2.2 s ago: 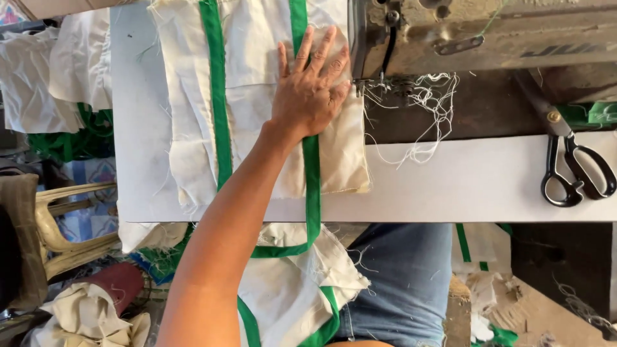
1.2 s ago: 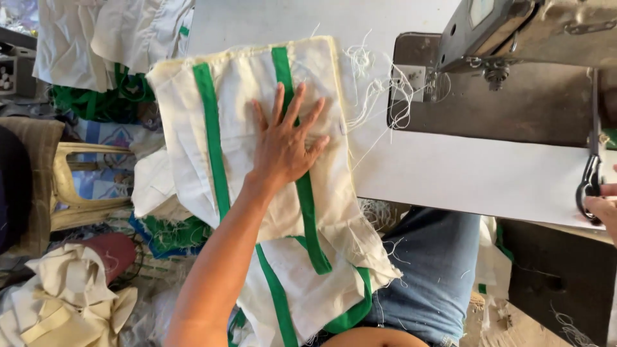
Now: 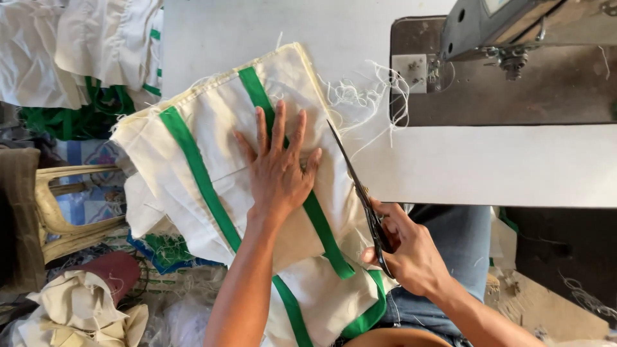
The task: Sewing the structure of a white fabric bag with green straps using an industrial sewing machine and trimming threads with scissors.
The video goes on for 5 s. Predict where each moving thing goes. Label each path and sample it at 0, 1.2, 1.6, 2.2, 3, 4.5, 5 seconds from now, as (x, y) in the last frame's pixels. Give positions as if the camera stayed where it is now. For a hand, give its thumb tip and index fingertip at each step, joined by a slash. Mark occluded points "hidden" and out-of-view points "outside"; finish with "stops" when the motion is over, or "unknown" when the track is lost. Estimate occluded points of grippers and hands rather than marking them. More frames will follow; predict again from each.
white bag panel with green straps: (241, 164) (232, 130) (303, 123) (291, 105) (318, 122) (336, 118) (339, 123)
black-handled scissors: (368, 212) hidden (574, 178) (566, 119) (594, 123) stops
left hand: (320, 151)/(304, 110) (455, 236)/(443, 214) (350, 161)/(326, 105) (352, 131)/(327, 98) (394, 168)/(392, 168) (337, 19)/(327, 9) unknown

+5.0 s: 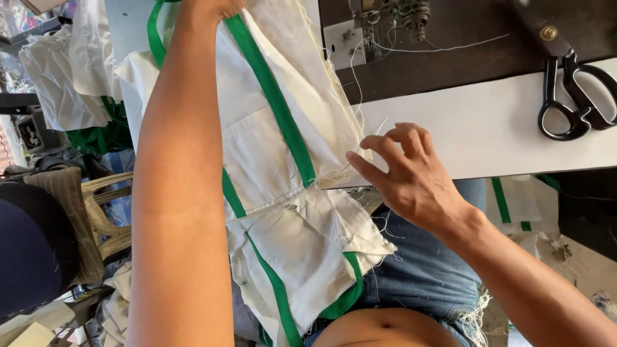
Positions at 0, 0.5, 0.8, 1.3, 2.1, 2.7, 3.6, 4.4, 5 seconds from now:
white bag panel with green straps: (251, 114) (253, 119) (254, 114) (245, 100) (231, 88) (230, 88) (230, 91) (264, 135) (264, 135)
white and cream bag piece with green straps: (304, 260) (304, 260) (304, 260) (304, 260) (304, 260) (304, 260) (304, 260) (304, 260) (289, 257)
right hand: (364, 163)/(359, 162) (373, 169)/(371, 173) (376, 162)/(369, 167) (362, 176)/(357, 172) (322, 140)/(328, 95) (320, 135)/(329, 82) (309, 148)/(329, 85) (313, 258)/(318, 237) (346, 255)/(339, 241)

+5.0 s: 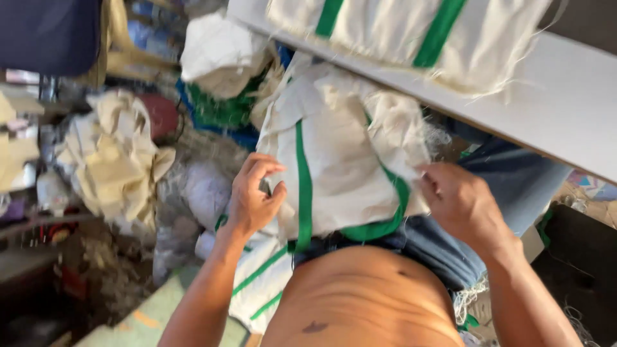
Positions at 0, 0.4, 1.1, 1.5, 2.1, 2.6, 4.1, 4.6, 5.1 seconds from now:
white bag panel with green straps: (400, 29) (400, 29) (400, 29) (400, 29) (400, 29) (400, 29) outside outside outside
white and cream bag piece with green straps: (342, 159) (338, 167) (247, 205) (98, 210) outside outside (363, 95) (378, 88) (393, 84)
left hand: (282, 180)/(285, 169) (399, 267)/(361, 210) (200, 260)/(227, 253) outside unknown
right hand: (424, 180)/(420, 166) (410, 183)/(397, 168) (246, 293)/(188, 231) (168, 311)/(152, 303) (258, 218)/(285, 194) (479, 88)/(497, 61) outside outside (599, 10)/(616, 7)

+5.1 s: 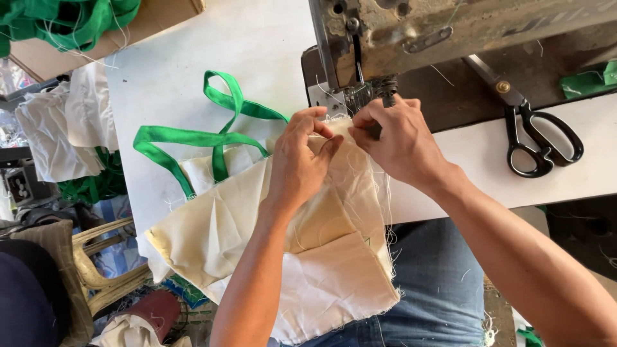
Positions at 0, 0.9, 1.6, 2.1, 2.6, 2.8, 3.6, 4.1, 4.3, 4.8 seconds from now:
white bag panel with green straps: (220, 162) (216, 172) (214, 177) (219, 175) (228, 167) (231, 168) (241, 171) (361, 295) (361, 295) (366, 298)
white and cream bag piece with green straps: (280, 236) (285, 255) (282, 261) (286, 259) (287, 243) (287, 248) (268, 274) (262, 225) (256, 229) (255, 236)
left hand: (341, 139)/(330, 134) (336, 153)/(327, 158) (344, 149)/(335, 152) (348, 147)/(342, 146) (273, 228)/(215, 198) (224, 246)/(158, 211) outside (235, 190)/(218, 153) (356, 147)/(353, 114) (369, 136)/(362, 143)
right hand: (355, 134)/(360, 130) (347, 153)/(358, 137) (359, 156)/(367, 140) (363, 153)/(373, 137) (366, 132)/(386, 122) (364, 130)/(386, 122) (374, 128)/(390, 128) (376, 131)/(394, 129) (372, 139)/(393, 136) (347, 208)/(359, 178)

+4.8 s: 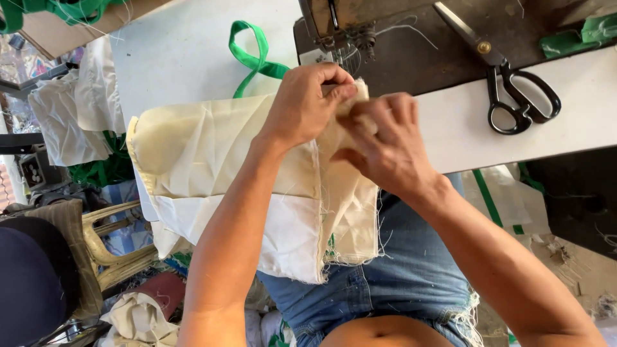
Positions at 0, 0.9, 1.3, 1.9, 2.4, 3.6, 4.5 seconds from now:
white and cream bag piece with green straps: (251, 183) (261, 185) (261, 188) (262, 195) (267, 194) (238, 185) (243, 185)
left hand: (357, 86)/(351, 94) (338, 104)/(335, 105) (333, 107)/(331, 107) (335, 107)/(339, 98) (338, 107)/(343, 91) (327, 98)/(322, 100) (319, 88)/(318, 91)
right hand: (336, 157)/(348, 127) (346, 113)/(344, 101) (355, 121)/(345, 101) (346, 111)/(349, 94) (347, 110)/(351, 97) (346, 193)/(357, 183) (356, 182)/(368, 185)

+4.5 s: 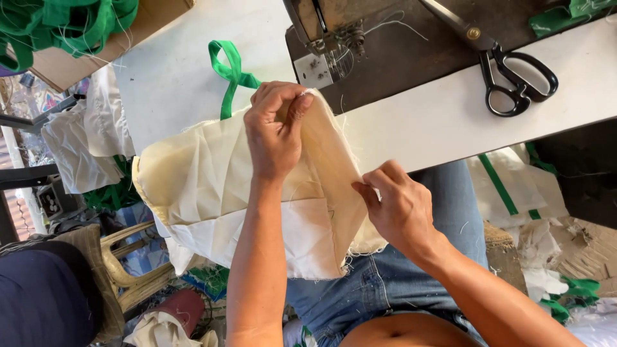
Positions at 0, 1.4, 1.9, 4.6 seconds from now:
white bag panel with green straps: (366, 239) (349, 199) (351, 199) (349, 204)
white and cream bag piece with green straps: (246, 193) (243, 171) (244, 174) (235, 175)
left hand: (311, 92)/(310, 95) (324, 73)/(325, 78) (315, 77)/(311, 73) (333, 95)/(332, 80)
right hand: (357, 181)/(368, 183) (341, 142)/(333, 97) (348, 145)/(335, 101) (588, 52)/(607, 99)

